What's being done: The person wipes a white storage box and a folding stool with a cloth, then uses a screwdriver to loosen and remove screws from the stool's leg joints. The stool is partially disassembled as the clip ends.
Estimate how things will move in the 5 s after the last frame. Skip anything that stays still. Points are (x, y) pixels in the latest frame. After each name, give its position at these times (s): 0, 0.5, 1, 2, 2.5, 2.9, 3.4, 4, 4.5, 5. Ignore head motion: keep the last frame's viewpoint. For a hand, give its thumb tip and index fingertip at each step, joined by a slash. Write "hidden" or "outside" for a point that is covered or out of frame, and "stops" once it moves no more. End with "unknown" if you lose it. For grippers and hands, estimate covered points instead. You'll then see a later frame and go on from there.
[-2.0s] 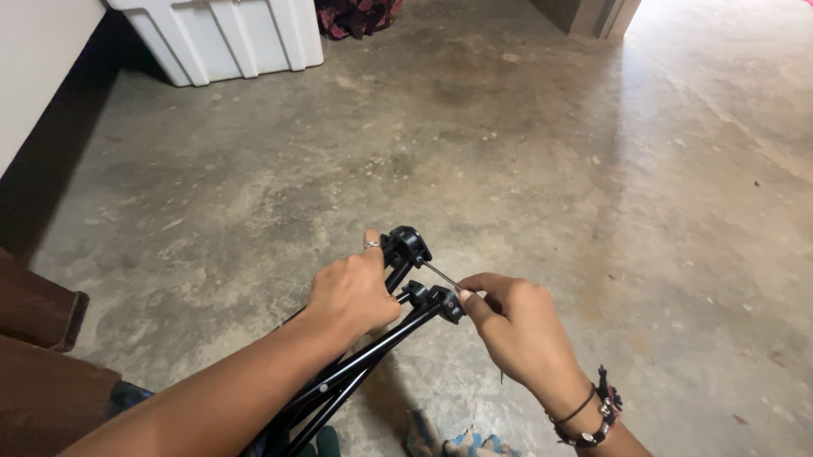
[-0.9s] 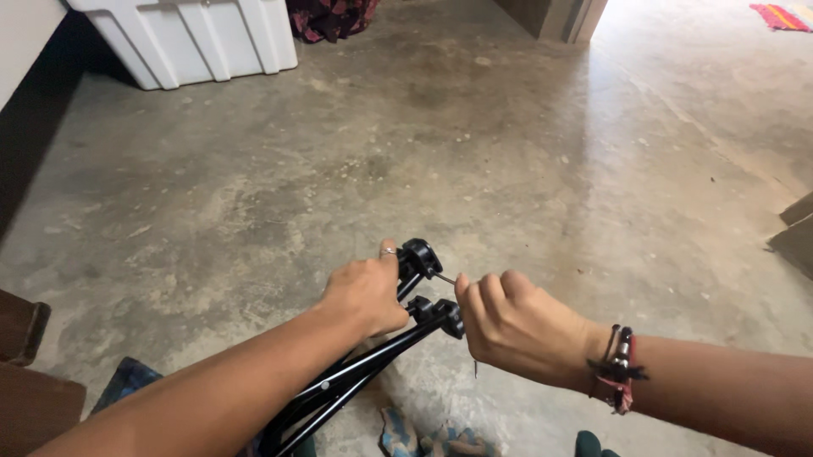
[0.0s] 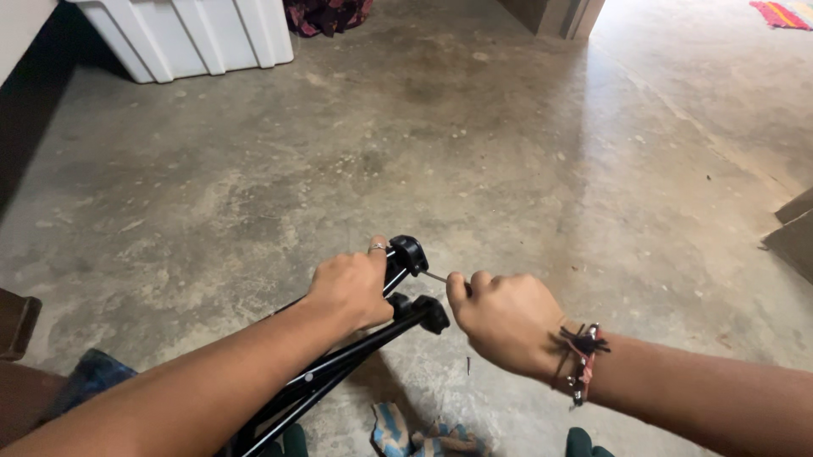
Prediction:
black folding stool: (337, 358) (335, 356) (339, 354) (339, 349) (339, 354) (339, 350) (343, 352) (342, 345) (345, 343) (348, 342)
red-handled screwdriver: (453, 284) (454, 277) (449, 277) (439, 269) (448, 274) (445, 268) (451, 267) (454, 267) (444, 263) (448, 262)
small metal screw: (418, 269) (413, 266) (413, 260) (405, 249) (408, 255) (406, 251) (411, 253) (406, 243) stops
left hand: (375, 304)/(373, 239) (381, 303)/(366, 236) (373, 297)/(361, 230) (364, 292)/(352, 225) (369, 292)/(357, 224) (369, 291)/(355, 224) (367, 293)/(357, 222) (366, 284)/(350, 215) stops
right hand: (474, 308)/(468, 280) (448, 289)/(456, 260) (476, 304)/(472, 290) (457, 289)/(453, 259) (454, 285)/(451, 299) (470, 291)/(462, 256) (456, 272)/(468, 288) (459, 263)/(459, 281) (465, 289)/(447, 254) (464, 275)/(469, 258)

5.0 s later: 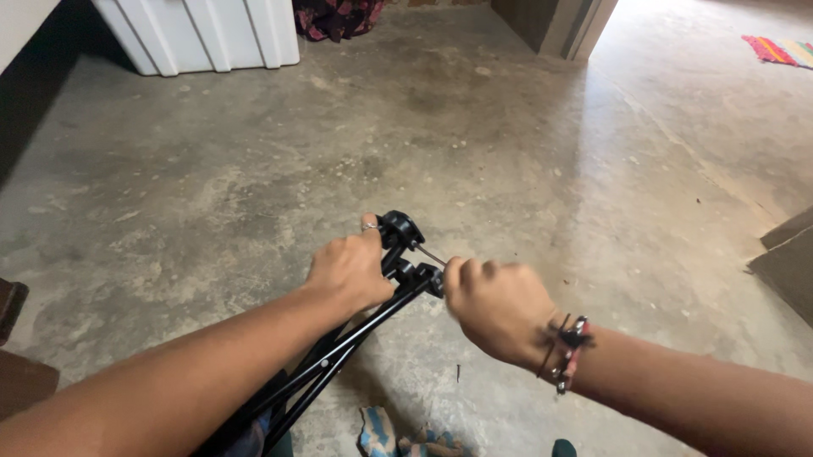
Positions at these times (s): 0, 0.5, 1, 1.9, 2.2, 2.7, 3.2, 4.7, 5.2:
right hand: (467, 280)/(472, 264) (459, 263)/(466, 280) (453, 256)/(469, 272) (469, 267)/(469, 282) (466, 278)/(457, 254) (470, 276)/(465, 259) (470, 262)/(463, 283) (464, 262)/(461, 261) (460, 258)/(468, 270)

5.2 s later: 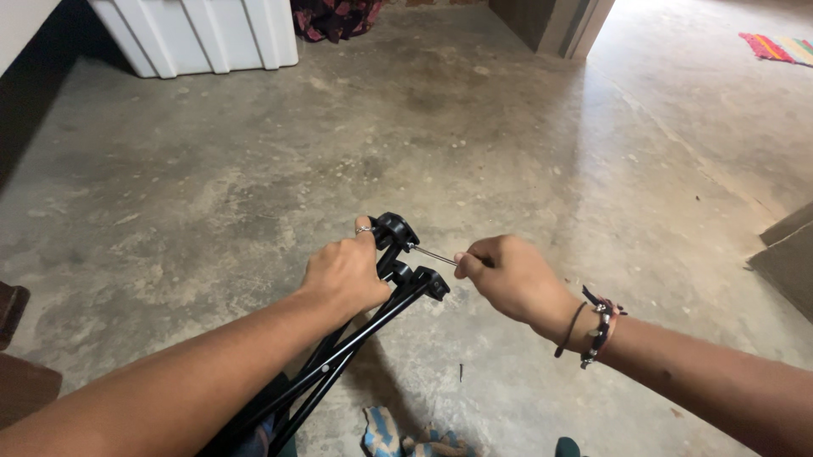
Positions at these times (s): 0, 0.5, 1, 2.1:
red-handled screwdriver: (457, 264) (458, 267) (460, 255) (435, 253)
left hand: (370, 282)/(356, 230) (372, 281)/(359, 244) (378, 282)/(364, 249) (379, 286)/(363, 232)
right hand: (459, 260)/(466, 272) (460, 268)/(459, 280) (436, 259)/(447, 283) (419, 255)/(423, 261)

